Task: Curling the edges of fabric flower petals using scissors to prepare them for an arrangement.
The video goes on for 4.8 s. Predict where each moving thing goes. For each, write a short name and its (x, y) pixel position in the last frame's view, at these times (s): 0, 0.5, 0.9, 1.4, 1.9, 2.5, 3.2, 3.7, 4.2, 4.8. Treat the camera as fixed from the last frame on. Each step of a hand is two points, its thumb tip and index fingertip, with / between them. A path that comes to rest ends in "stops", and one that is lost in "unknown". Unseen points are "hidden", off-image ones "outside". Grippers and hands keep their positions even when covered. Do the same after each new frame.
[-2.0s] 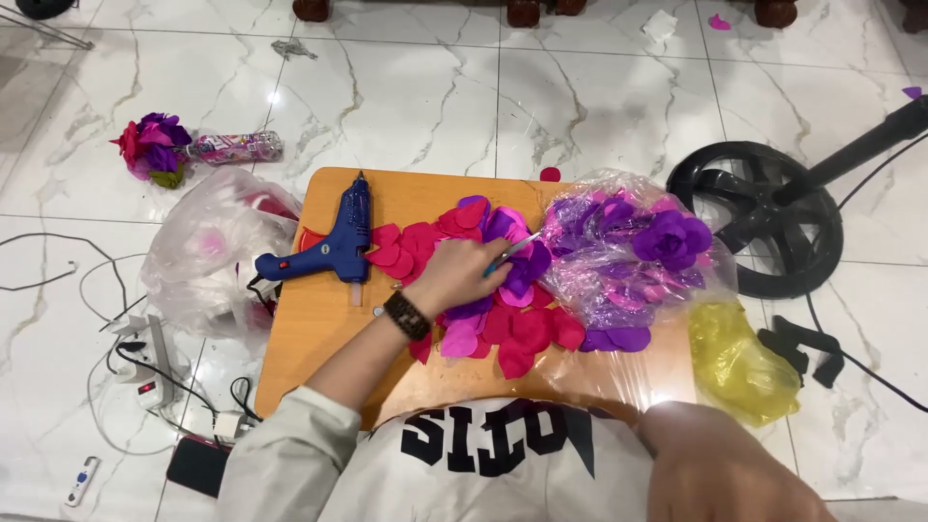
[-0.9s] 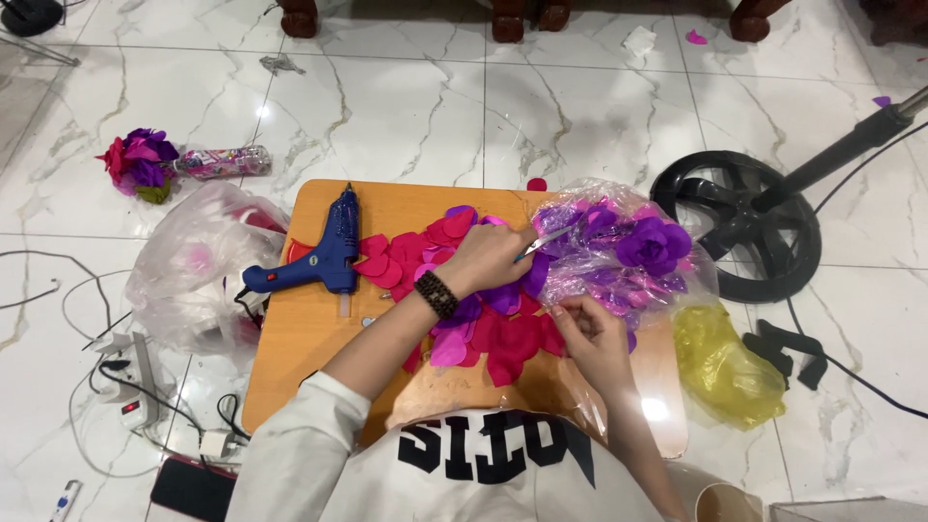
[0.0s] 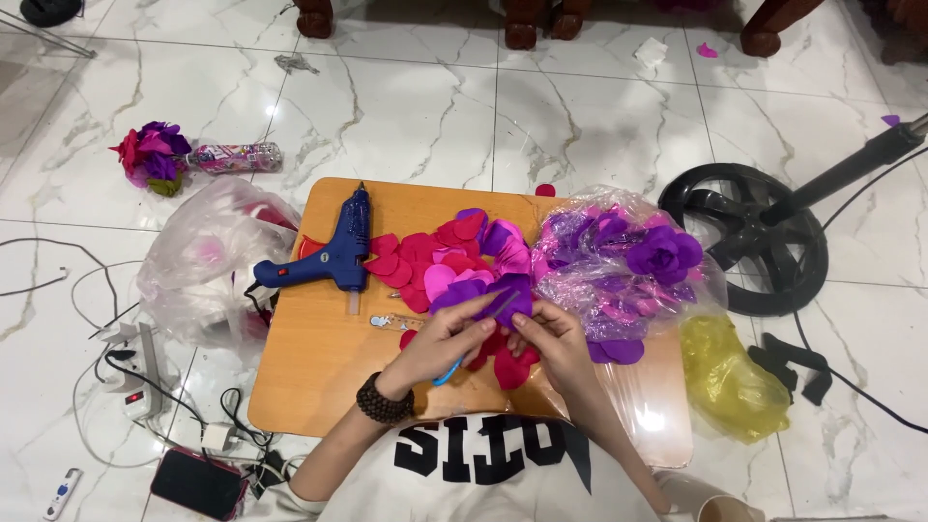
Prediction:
blue-handled scissors: (467, 345) (462, 362) (454, 339) (436, 341) (420, 333) (429, 336) (457, 362) (465, 361) (459, 357) (435, 350)
pink fabric petal: hidden (494, 299) (489, 289) (535, 269) (524, 272) (531, 279) (541, 288) stops
purple fabric petal: (509, 297) (507, 288) (507, 288) (507, 288) (507, 288) (505, 291) (508, 323) (518, 324) (505, 315) (497, 309)
left hand: (490, 324)/(507, 292) (483, 343)/(498, 299) (466, 318)/(484, 292) (451, 315)/(471, 285) (430, 311)/(452, 300) (439, 312)/(462, 309) (473, 348)/(493, 296) (473, 345)/(499, 315) (472, 338)/(494, 311) (457, 325)/(479, 289)
right hand: (517, 316)/(514, 319) (513, 306)/(510, 300) (514, 320)/(525, 287) (542, 288)/(548, 290) (505, 289)/(506, 279) (518, 286)/(513, 284) (510, 305)/(502, 301) (518, 308)/(504, 302) (516, 327)/(511, 315) (508, 326)/(508, 331)

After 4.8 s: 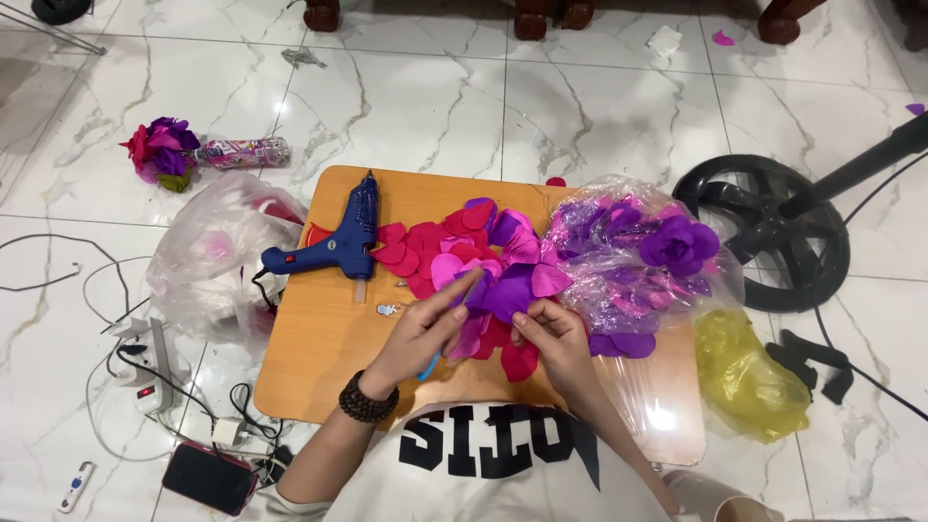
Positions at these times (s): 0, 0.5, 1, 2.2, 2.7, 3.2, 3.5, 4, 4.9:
blue-handled scissors: (442, 342) (462, 338) (281, 313) (481, 350) (479, 359) (451, 348) (454, 326) (444, 323) (459, 354)
purple fabric petal: (508, 296) (508, 299) (588, 304) (514, 302) (515, 299) (507, 291) (488, 294) (481, 297) (487, 321)
left hand: (465, 317)/(487, 279) (485, 314)/(506, 288) (301, 312)/(293, 306) (492, 337)/(512, 329) (490, 344)/(509, 308) (460, 327)/(481, 291) (465, 307)/(485, 292) (453, 307)/(476, 297) (472, 338)/(495, 310)
right hand: (517, 318)/(518, 324) (516, 317)/(517, 322) (585, 320)/(590, 322) (519, 322)/(519, 326) (522, 320)/(518, 323) (516, 310)/(515, 316) (505, 313)/(503, 318) (501, 315)/(497, 321) (497, 332)/(498, 311)

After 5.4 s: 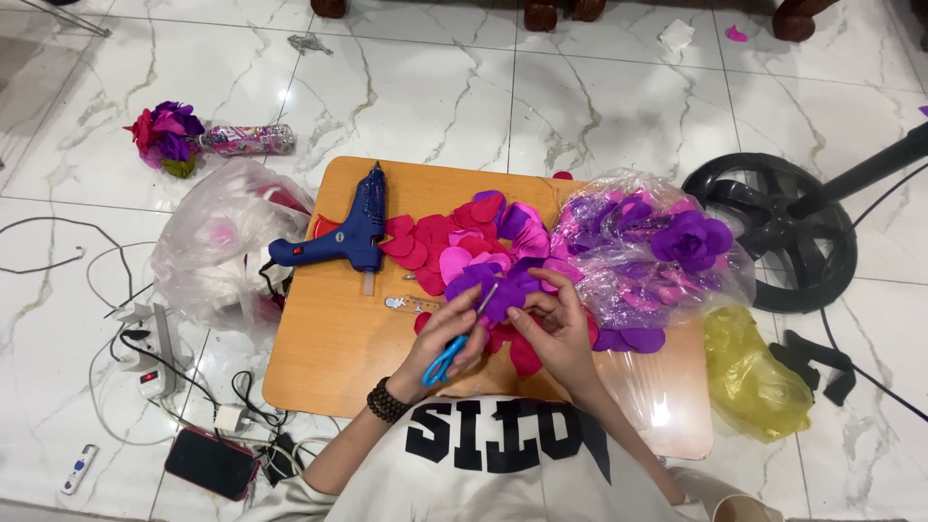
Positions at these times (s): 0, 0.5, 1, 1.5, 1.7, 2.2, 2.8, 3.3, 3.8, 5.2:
blue-handled scissors: (463, 336) (410, 311) (375, 317) (329, 308) (335, 315) (448, 354) (458, 343) (464, 337) (459, 309) (473, 327)
purple fabric petal: (503, 297) (500, 284) (529, 277) (524, 279) (524, 279) hidden hidden hidden hidden hidden
purple fabric petal: hidden hidden hidden (530, 255) (528, 255) (518, 276) (499, 284) (510, 277) (498, 271) (505, 300)
left hand: (471, 316)/(492, 285) (419, 285)/(451, 254) (377, 293)/(410, 266) (321, 286)/(338, 266) (324, 290)/(346, 275) (457, 328)/(488, 314) (470, 327)/(489, 291) (478, 318)/(477, 263) (471, 285)/(487, 266) (492, 314)/(516, 287)
right hand: (513, 314)/(535, 267) (509, 298)/(532, 251) (546, 269)/(552, 262) (546, 273)/(536, 263) (530, 270)/(524, 262) (531, 294)/(527, 282) (513, 311)/(521, 293) (529, 282)/(532, 279) (523, 287)/(524, 283) (507, 307)/(508, 311)

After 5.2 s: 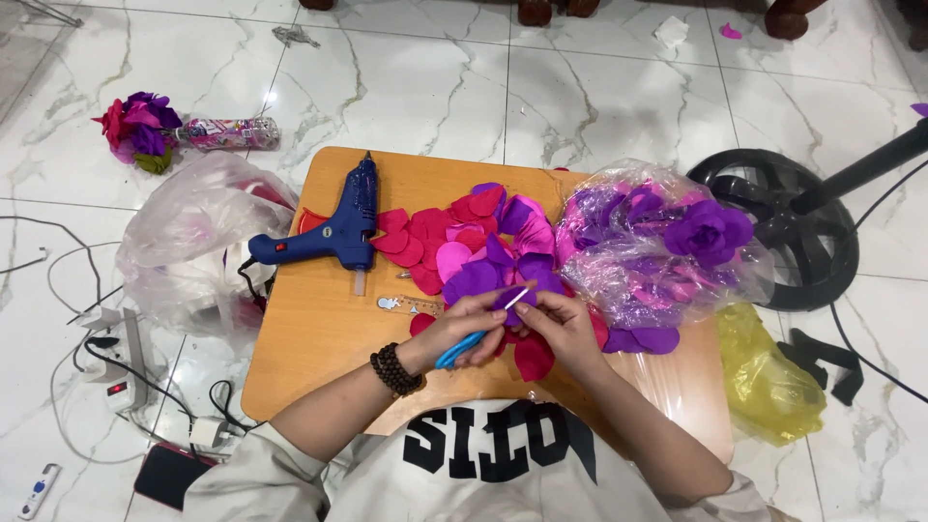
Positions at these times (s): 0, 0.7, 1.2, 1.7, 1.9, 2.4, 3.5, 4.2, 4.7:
blue-handled scissors: (478, 331) (480, 330) (443, 298) (468, 329) (472, 326) (468, 319) (476, 334) (440, 286) (443, 284)
purple fabric petal: (513, 300) (530, 280) (533, 278) (517, 298) (511, 284) (523, 289) (513, 299) (534, 280) (541, 276)
left hand: (499, 316)/(525, 285) (496, 315)/(520, 275) (463, 272)/(493, 245) (489, 314)/(525, 296) (491, 308)/(515, 286) (490, 305)/(516, 282) (499, 320)/(519, 314) (452, 261)/(476, 238) (453, 262)/(477, 247)
right hand: (515, 308)/(516, 313) (530, 291)/(529, 301) (537, 287)/(533, 290) (539, 302)/(531, 276) (532, 309)/(520, 298) (522, 309)/(526, 318) (519, 307)/(521, 316) (539, 281)/(541, 274) (523, 324)/(522, 300)

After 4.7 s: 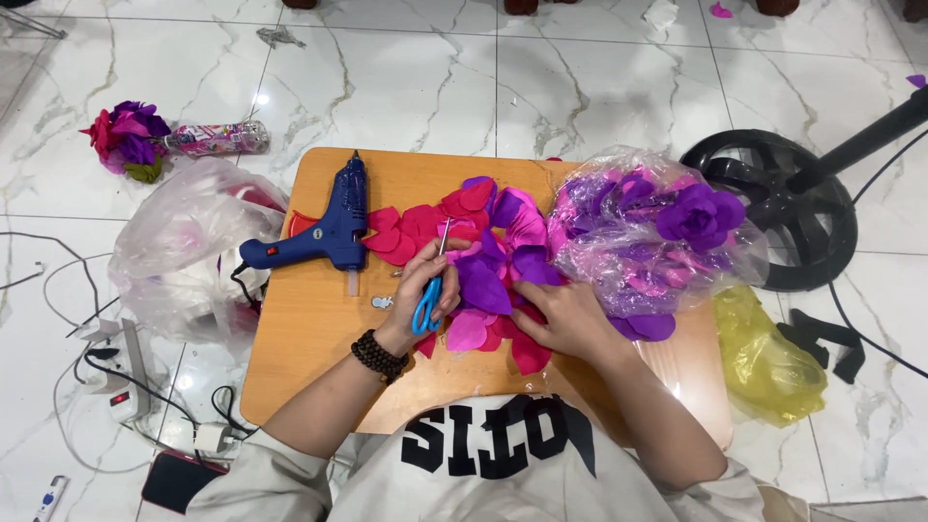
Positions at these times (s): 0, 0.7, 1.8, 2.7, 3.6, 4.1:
blue-handled scissors: (435, 280) (436, 282) (437, 284) (437, 280) (458, 323) (468, 326)
purple fabric petal: (534, 267) (519, 255) (525, 267) (521, 286) hidden hidden
purple fabric petal: hidden hidden hidden (527, 264) (515, 301) (520, 293)
left hand: (443, 257)/(468, 241) (445, 258)/(470, 246) (447, 259)/(472, 246) (446, 258)/(470, 245) (475, 301)/(514, 281) (483, 310)/(510, 286)
right hand: (518, 316)/(516, 292) (523, 282)/(529, 260) (536, 275)/(527, 260) (530, 265)/(529, 259) (533, 293)/(523, 283) (549, 290)/(523, 273)

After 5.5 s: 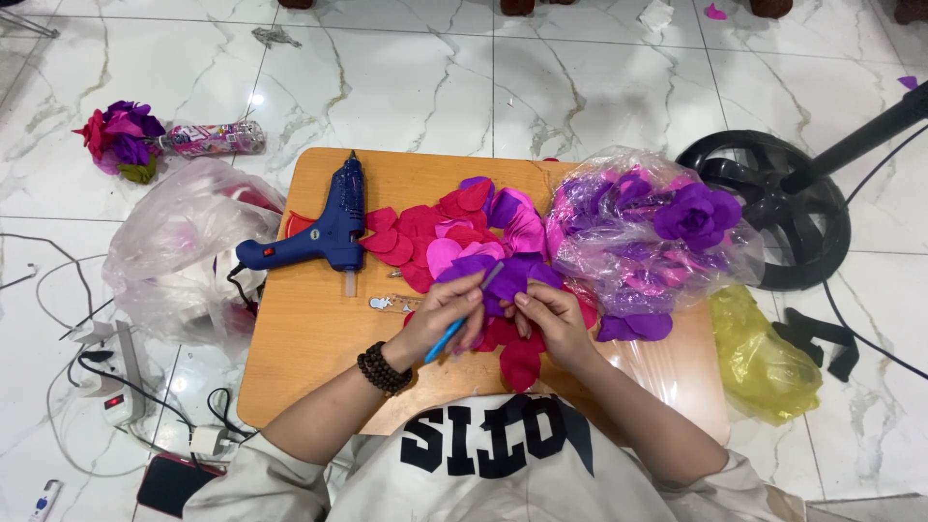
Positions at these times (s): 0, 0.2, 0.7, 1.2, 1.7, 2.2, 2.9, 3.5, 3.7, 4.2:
blue-handled scissors: (461, 318) (448, 313) (448, 309) (441, 332) (457, 321) (469, 332) (437, 294) (441, 298) (440, 298) (456, 320)
purple fabric petal: (508, 281) (505, 280) (498, 287) (513, 305) (502, 288) (506, 297) (524, 277) stops
left hand: (477, 295)/(501, 290) (470, 290)/(494, 250) (466, 285)/(497, 262) (462, 316)/(504, 318) (473, 304)/(500, 281) (484, 314)/(515, 290) (447, 270)/(478, 239) (452, 271)/(482, 261) (449, 274)/(480, 263) (469, 296)/(500, 284)
right hand: (520, 298)/(510, 311) (524, 293)/(514, 309) (516, 303)/(513, 323) (531, 295)/(515, 293) (543, 293)/(523, 282) (512, 305)/(507, 317) (532, 274)/(534, 275) (530, 268)/(526, 264) (531, 269)/(529, 263) (548, 276)/(547, 271)

